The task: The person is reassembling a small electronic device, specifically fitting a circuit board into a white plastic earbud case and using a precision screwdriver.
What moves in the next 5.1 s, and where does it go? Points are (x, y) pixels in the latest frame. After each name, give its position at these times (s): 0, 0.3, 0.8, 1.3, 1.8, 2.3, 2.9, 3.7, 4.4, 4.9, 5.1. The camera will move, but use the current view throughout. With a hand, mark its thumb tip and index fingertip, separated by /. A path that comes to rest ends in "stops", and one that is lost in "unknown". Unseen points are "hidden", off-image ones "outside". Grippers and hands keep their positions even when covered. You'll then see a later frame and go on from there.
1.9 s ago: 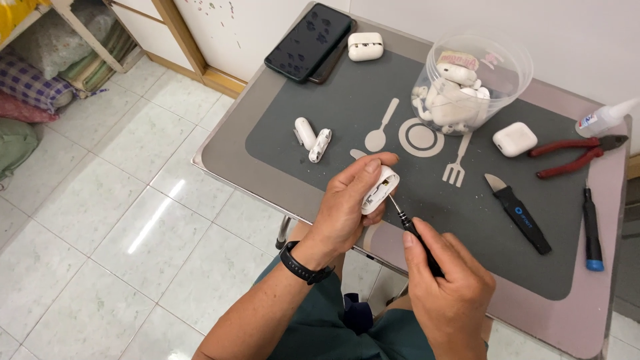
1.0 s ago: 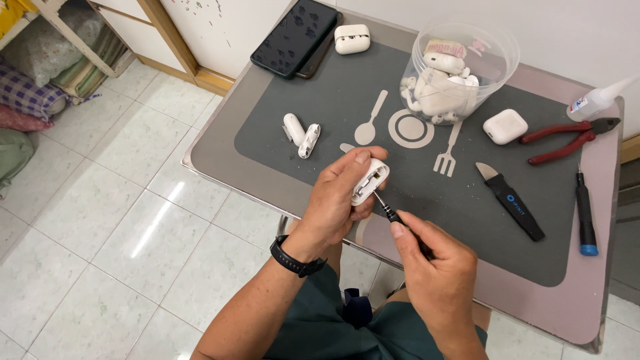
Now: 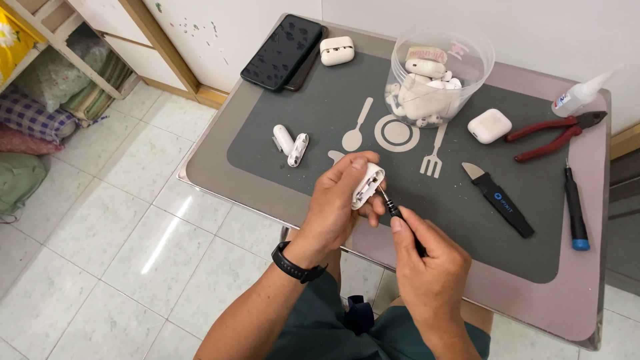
black precision screwdriver: (404, 223) (406, 222) (407, 209) (403, 203) (433, 207) (429, 206) (433, 210) (436, 210) (443, 217) (465, 226) (495, 233)
white earbud case shell: (366, 185) (364, 187) (362, 178) (359, 147) (352, 130) (343, 146) (342, 122) (319, 96) stops
red circuit board assembly: (369, 187) (367, 188) (364, 178) (364, 163) (383, 169) (383, 169) (383, 169) (387, 188) (378, 202) stops
left hand: (364, 161)/(380, 161) (367, 160)/(381, 165) (371, 154)/(387, 163) (357, 130)/(364, 132) (363, 133)/(365, 104) (340, 124)/(360, 118) (343, 110)/(354, 102) (389, 191)/(394, 181) (366, 212)/(373, 180) (365, 208)/(373, 183) (369, 215)/(373, 184)
right hand: (397, 223)/(400, 208) (398, 221)/(400, 207) (393, 210)/(399, 194) (392, 200)/(398, 189) (434, 211)/(435, 201) (438, 210)/(434, 201) (434, 212)/(440, 204) (440, 208)/(449, 201) (455, 234)/(467, 231) (487, 243)/(498, 238) (518, 236)/(529, 224)

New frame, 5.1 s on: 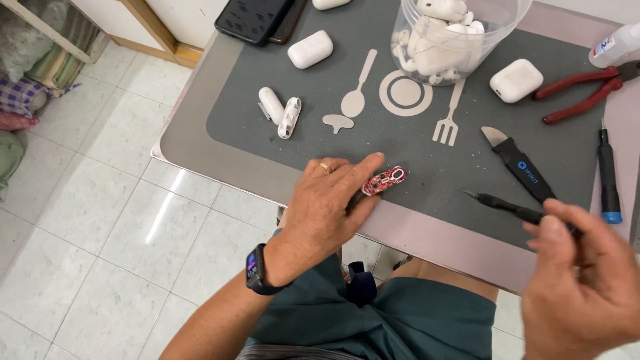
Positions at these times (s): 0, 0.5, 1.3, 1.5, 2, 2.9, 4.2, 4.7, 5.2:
black precision screwdriver: (522, 213) (528, 213) (532, 204) (529, 208) (506, 203) (496, 206) (535, 210) (504, 202) (481, 208)
red circuit board assembly: (384, 181) (389, 187) (398, 198) (400, 199) (400, 201) (399, 202) (415, 170) (404, 187) (404, 191)
left hand: (375, 193)/(380, 159) (383, 221)/(389, 154) (400, 211)/(394, 166) (402, 207)/(398, 185) (399, 203)/(400, 190) (399, 206)/(405, 194) (411, 185)/(412, 167) (403, 192)/(404, 173) (401, 196)/(405, 179)
right hand: (550, 216)/(566, 202) (521, 206)/(558, 174) (511, 192)/(549, 155) (501, 183)/(551, 158) (480, 179)/(532, 152) (476, 186)/(521, 162) (516, 184)/(583, 166) (491, 174)/(543, 160) (463, 183)/(503, 167)

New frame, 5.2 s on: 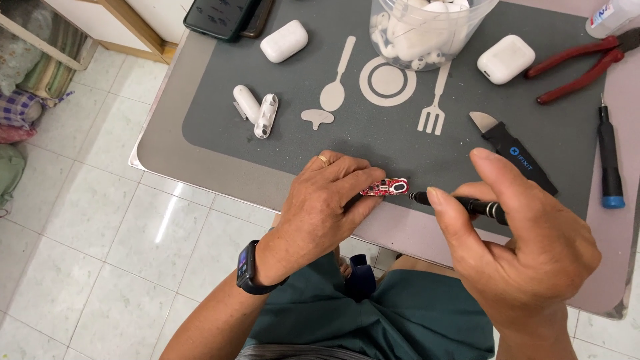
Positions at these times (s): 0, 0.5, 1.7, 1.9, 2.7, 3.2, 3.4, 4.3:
black precision screwdriver: (460, 204) (464, 203) (447, 185) (437, 187) (435, 180) hidden hidden (439, 179)
right hand: (441, 177)/(481, 159) (444, 175)/(480, 158) (421, 165)/(449, 189) (431, 167)/(424, 183) (431, 171)/(400, 136) (423, 174)/(391, 142) (415, 172)/(400, 152) (432, 167)/(406, 139)

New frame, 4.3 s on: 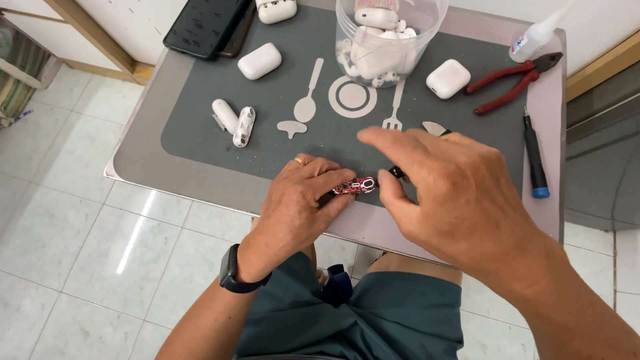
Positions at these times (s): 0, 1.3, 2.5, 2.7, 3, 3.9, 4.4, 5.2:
black precision screwdriver: (397, 172) (397, 173) (402, 174) (401, 177) (404, 177) (413, 166) (408, 170) (402, 173)
left hand: (352, 193)/(354, 174) (345, 198)/(344, 185) (341, 193)/(340, 192) (341, 192)/(341, 193) (343, 194)/(344, 189) stops
right hand: (391, 162)/(368, 139) (380, 168)/(364, 143) (390, 172)/(375, 142) (385, 176)/(369, 138) (383, 172)/(376, 143) (370, 179)/(396, 115) (386, 168)/(377, 130) (395, 177)/(376, 133)

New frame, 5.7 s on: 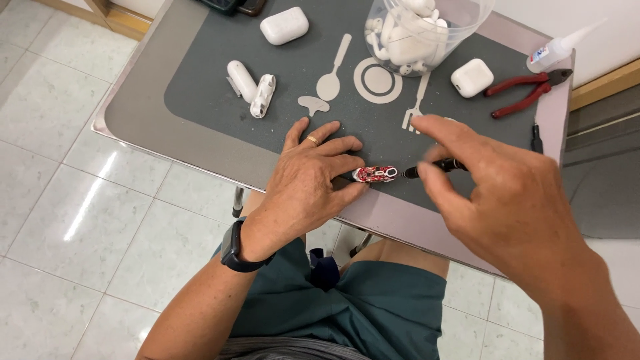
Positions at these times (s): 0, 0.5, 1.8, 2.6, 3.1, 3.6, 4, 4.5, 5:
black precision screwdriver: (444, 165) (448, 166) (457, 179) (472, 186) (468, 186) (465, 186) (469, 183) (494, 187) (511, 185)
left hand: (365, 181)/(365, 172) (364, 182)/(364, 175) (367, 187)/(367, 173) (369, 187)/(368, 172) (369, 187)/(369, 173) (368, 186)/(368, 172) (369, 187)/(367, 173) (376, 194)/(376, 160) (415, 162)/(402, 174)
right hand: (428, 165)/(419, 126) (436, 161)/(426, 123) (449, 181)/(440, 123) (482, 190)/(457, 145) (472, 186)/(455, 143) (469, 184)/(451, 141) (472, 180)/(459, 136) (492, 186)/(490, 140) (500, 188)/(517, 142)

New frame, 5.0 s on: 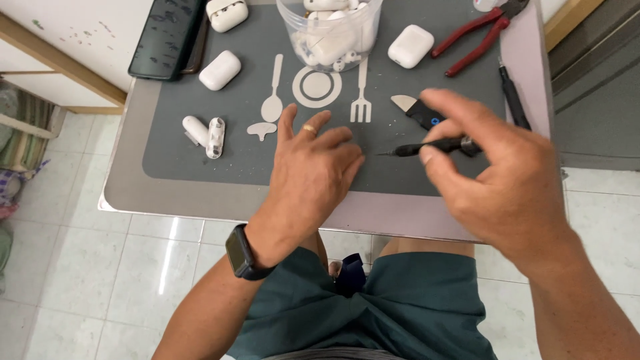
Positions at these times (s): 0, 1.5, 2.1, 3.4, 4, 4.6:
black precision screwdriver: (438, 146) (337, 180) hidden hidden hidden hidden
red circuit board assembly: hidden (320, 177) hidden hidden (306, 176) (297, 186)
left hand: (359, 150)/(347, 166) (319, 184)/(313, 169) (300, 179)/(298, 192) (302, 181)/(293, 197) (300, 181)/(307, 179) (306, 182)/(299, 186)
right hand: (431, 152)/(426, 102) (329, 163)/(310, 140) (283, 169)/(244, 164) (265, 175)/(259, 169) (276, 180)/(256, 155) (283, 171)/(275, 153)

